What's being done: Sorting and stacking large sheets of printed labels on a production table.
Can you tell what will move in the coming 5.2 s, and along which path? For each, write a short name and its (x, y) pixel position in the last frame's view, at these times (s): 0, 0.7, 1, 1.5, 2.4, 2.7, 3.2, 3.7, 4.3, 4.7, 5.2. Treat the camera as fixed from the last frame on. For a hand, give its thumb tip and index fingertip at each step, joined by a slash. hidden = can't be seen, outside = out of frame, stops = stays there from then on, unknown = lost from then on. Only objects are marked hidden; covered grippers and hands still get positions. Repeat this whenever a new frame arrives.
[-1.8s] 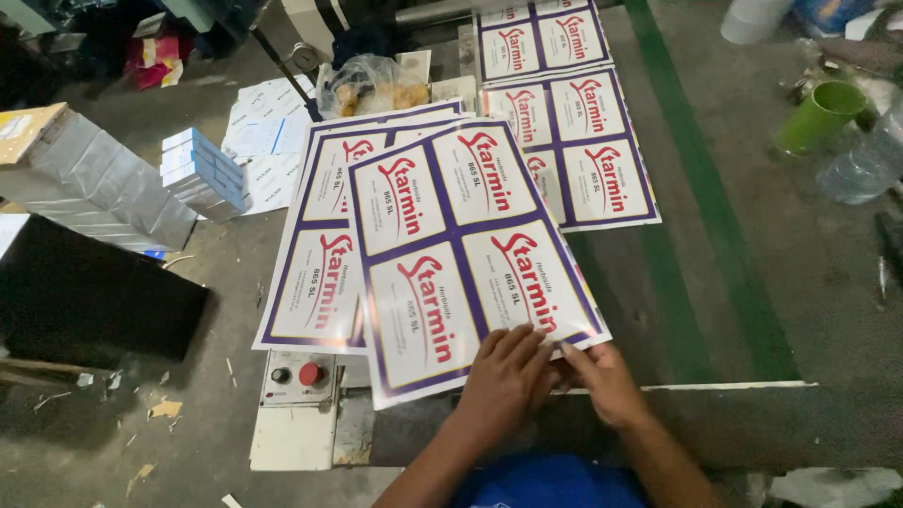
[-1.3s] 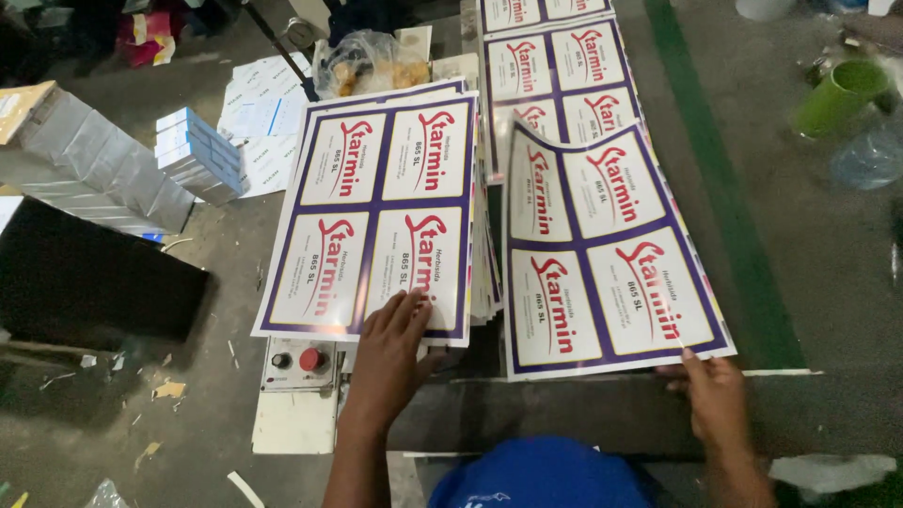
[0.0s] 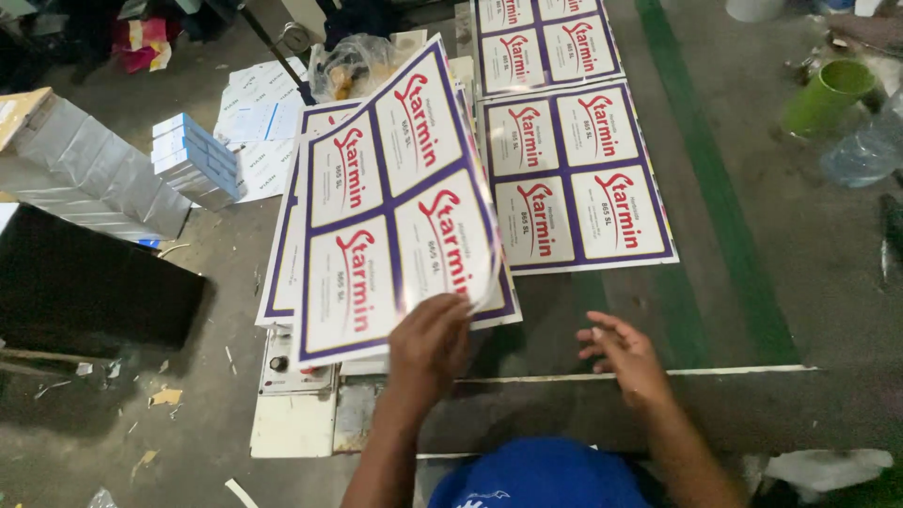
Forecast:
purple Starmin label sheet: (392, 209) (525, 248) (604, 262) (588, 242) (566, 161) (566, 161) (566, 161) (566, 161) hidden hidden hidden
purple Starmin label sheet: hidden (375, 213) (402, 205) (399, 205) (452, 254) (475, 259) (595, 274) (604, 266) (582, 219) (566, 166) (566, 166)
purple Starmin label sheet: hidden hidden hidden hidden (358, 196) (358, 196) (358, 196) (383, 190) (375, 200) (390, 232) (469, 274)
left hand: (469, 319)/(466, 306) (478, 338)/(467, 310) (436, 335)/(430, 306) (416, 312)/(410, 303) (547, 361)/(541, 341) (508, 345)/(493, 321) (423, 318)/(414, 288) (390, 281)/(385, 274) (355, 275)/(353, 271) (480, 316)/(478, 306) (531, 372)/(524, 340)
right hand: (597, 331)/(590, 316) (661, 339)/(654, 337) (723, 359)/(721, 353) (676, 341)/(672, 340) (568, 343)/(554, 334) (606, 336)/(599, 329) (705, 373)/(699, 361) (689, 381)/(683, 368) (645, 320)/(645, 310) (597, 331)/(587, 315) (613, 339)/(609, 335)

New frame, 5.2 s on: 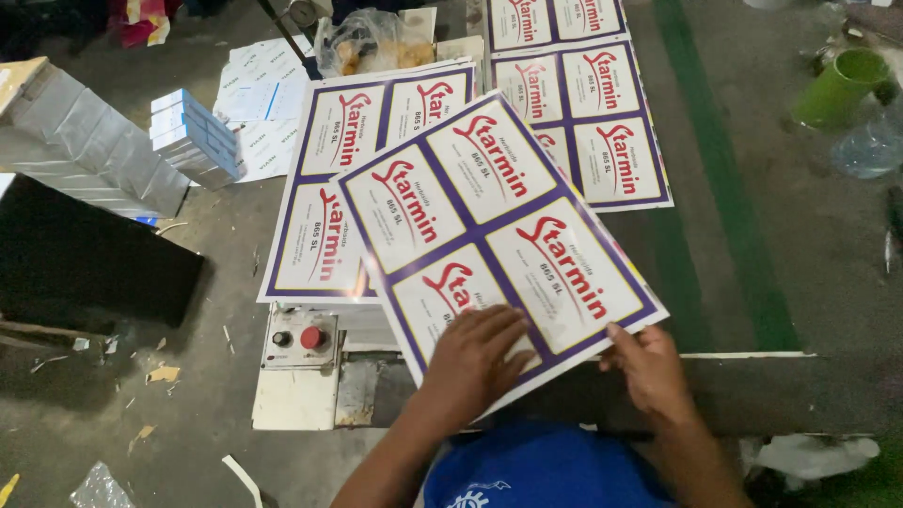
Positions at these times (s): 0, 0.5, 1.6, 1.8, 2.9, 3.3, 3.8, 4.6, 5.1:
purple Starmin label sheet: (483, 240) (615, 260) (558, 83) (558, 83) (558, 83) (558, 83) (558, 83) (558, 83) hidden
purple Starmin label sheet: (353, 176) (353, 176) (389, 187) (422, 218) (512, 209) (487, 195) (485, 186) (577, 159) (573, 87)
purple Starmin label sheet: hidden hidden hidden hidden (390, 217) (384, 212) (384, 212) (387, 186) (386, 167)
left hand: (530, 357)/(524, 325) (425, 310)/(416, 285) (423, 300)/(422, 292) (514, 331)/(514, 313) (460, 331)/(463, 291) (467, 327)/(466, 283) (464, 325)/(461, 279) (394, 305)/(390, 279) (378, 292)/(379, 270)
right hand: (611, 326)/(607, 323) (724, 370)/(724, 367) (639, 332)/(636, 318) (575, 335)/(565, 313) (642, 338)/(613, 354) (570, 302)/(539, 297) (545, 295)/(531, 303) (645, 243)/(639, 242) (621, 158)/(615, 157)

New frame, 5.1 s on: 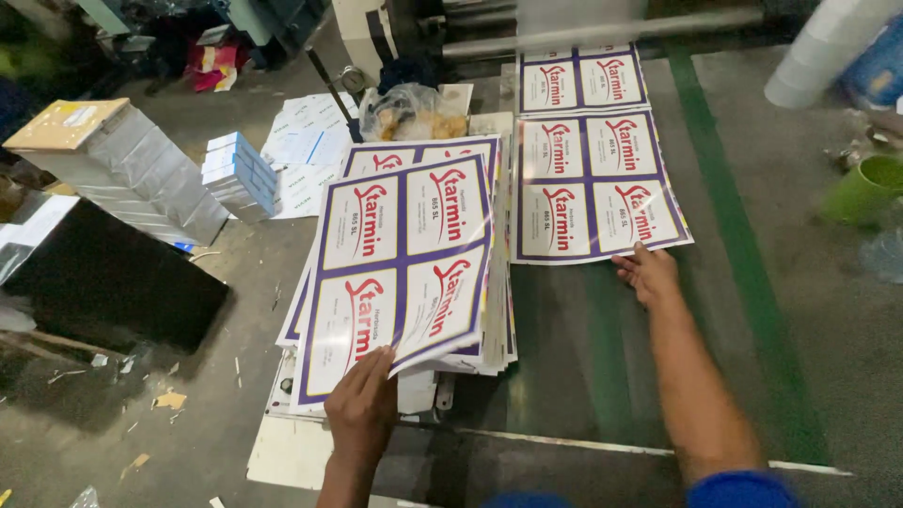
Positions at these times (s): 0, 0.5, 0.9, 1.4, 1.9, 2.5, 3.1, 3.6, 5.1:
purple Starmin label sheet: (591, 182) (562, 157) (562, 157) (562, 157) (562, 157) hidden hidden hidden hidden
purple Starmin label sheet: (402, 264) (458, 261) (560, 293) (603, 284) (590, 224) (587, 221) (587, 221) (587, 221) hidden
purple Starmin label sheet: hidden (395, 244) (395, 244) (395, 244) (395, 244) (436, 273) (589, 297) (600, 290) (593, 183)
purple Starmin label sheet: hidden hidden hidden hidden hidden hidden (399, 252) (396, 256) (495, 318)
left hand: (385, 370)/(387, 349) (505, 368)/(509, 336) (528, 398)/(526, 368) (442, 366)/(435, 340) (431, 368)/(429, 353) (515, 397)/(513, 384) (448, 389)/(439, 344) (422, 374)/(422, 362) (539, 440)/(542, 406)
right hand: (638, 244)/(632, 242) (556, 379)/(541, 346) (652, 390)/(647, 382) (672, 376)/(668, 369) (638, 289)/(634, 287) (566, 390)/(552, 369) (693, 407)/(686, 403) (690, 392)/(683, 387) (599, 397)/(594, 382)

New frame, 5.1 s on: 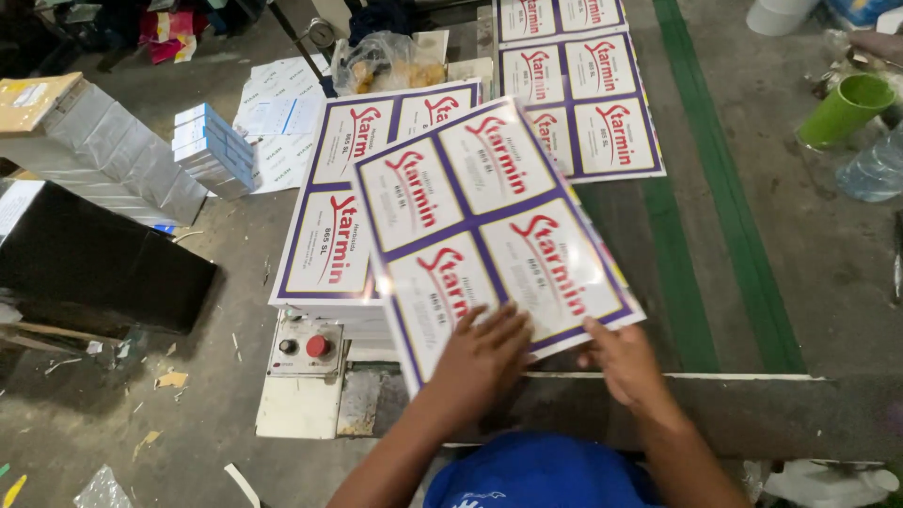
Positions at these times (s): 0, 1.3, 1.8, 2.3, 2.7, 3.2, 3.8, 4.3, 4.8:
purple Starmin label sheet: (480, 233) (586, 187) (573, 85) (573, 85) (573, 85) (573, 85) (573, 85) (573, 85) hidden
purple Starmin label sheet: (353, 190) (387, 190) (447, 233) (541, 239) (615, 265) (593, 230) (595, 171) stops
purple Starmin label sheet: hidden hidden (385, 188) (385, 188) (385, 188) (390, 194) (367, 191) (455, 252) (578, 258)
left hand: (529, 359)/(531, 328) (391, 285)/(388, 279) (537, 354)/(534, 332) (454, 310)/(447, 288) (434, 309)/(430, 290) (401, 278)/(389, 279) (370, 261)/(362, 258) (554, 363)/(550, 338) (454, 324)/(440, 288)
right hand: (586, 323)/(581, 311) (654, 273)/(648, 270) (554, 348)/(541, 332) (666, 346)/(656, 339) (728, 380)/(720, 374) (666, 327)/(660, 322) (646, 338)/(639, 325) (568, 338)/(548, 327) (689, 362)/(684, 357)

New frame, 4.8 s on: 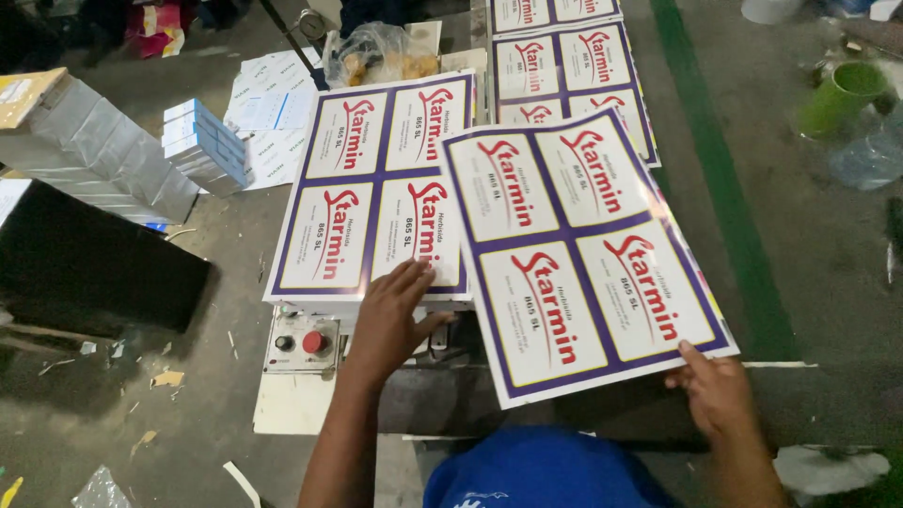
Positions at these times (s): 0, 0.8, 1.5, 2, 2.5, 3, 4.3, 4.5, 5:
purple Starmin label sheet: (571, 243) (587, 216) (583, 142) (583, 142) (583, 142) (583, 142) hidden hidden hidden
purple Starmin label sheet: (380, 181) (383, 183) (437, 219) (516, 228) (611, 270) (587, 232) (567, 109) stops
purple Starmin label sheet: hidden hidden (373, 178) (373, 178) (373, 178) (382, 179) (453, 214) (473, 234) (619, 267)
left hand: (448, 311)/(433, 275) (404, 284)/(403, 275) (518, 329)/(520, 315) (467, 304)/(462, 289) (416, 295)/(411, 280) (382, 261)/(374, 259) (537, 344)/(535, 319) (546, 357)/(546, 328) (427, 315)/(424, 281)
right hand: (683, 345)/(679, 341) (662, 299)/(660, 294) (577, 328)/(565, 314) (626, 328)/(619, 321) (720, 376)/(716, 371) (669, 330)/(665, 323) (555, 329)/(541, 319) (590, 323)/(581, 322) (719, 372)/(715, 363)

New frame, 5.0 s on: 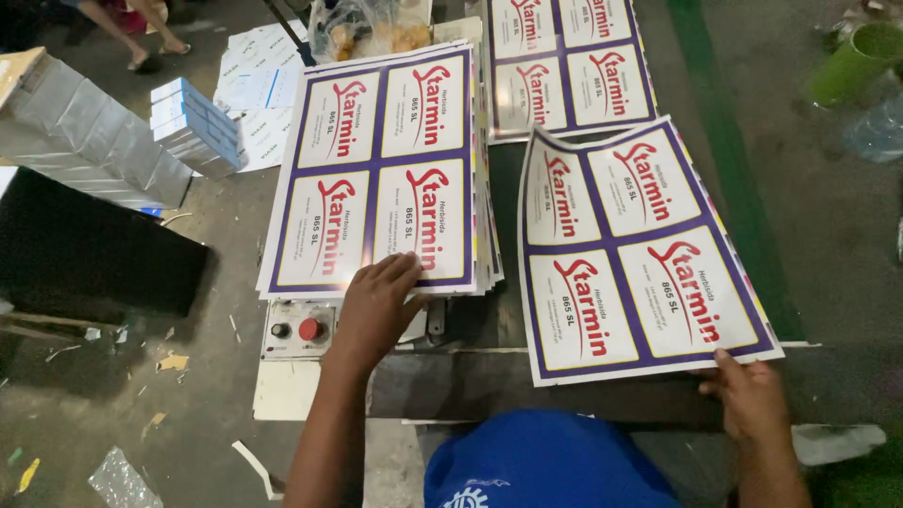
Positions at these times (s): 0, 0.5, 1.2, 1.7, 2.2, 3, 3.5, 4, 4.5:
purple Starmin label sheet: (621, 250) (592, 208) (586, 131) (586, 131) (586, 131) (586, 131) hidden hidden hidden
purple Starmin label sheet: (375, 167) (379, 171) (427, 207) (505, 230) (617, 264) (592, 204) (587, 147) stops
purple Starmin label sheet: hidden hidden (327, 181) (327, 181) (327, 181) (377, 183) (372, 166) (442, 194) (570, 231)
left hand: (424, 302)/(421, 268) (411, 278)/(408, 271) (509, 311)/(505, 297) (460, 301)/(453, 282) (404, 286)/(398, 271) (374, 253)/(366, 254) (307, 207)/(305, 213) (505, 315)/(507, 296) (451, 296)/(447, 277)
right hand: (719, 351)/(716, 343) (664, 299)/(660, 294) (590, 315)/(580, 297) (632, 313)/(627, 308) (733, 358)/(734, 352) (670, 295)/(665, 291) (688, 326)/(688, 307) (556, 327)/(544, 298) (671, 333)/(670, 330)

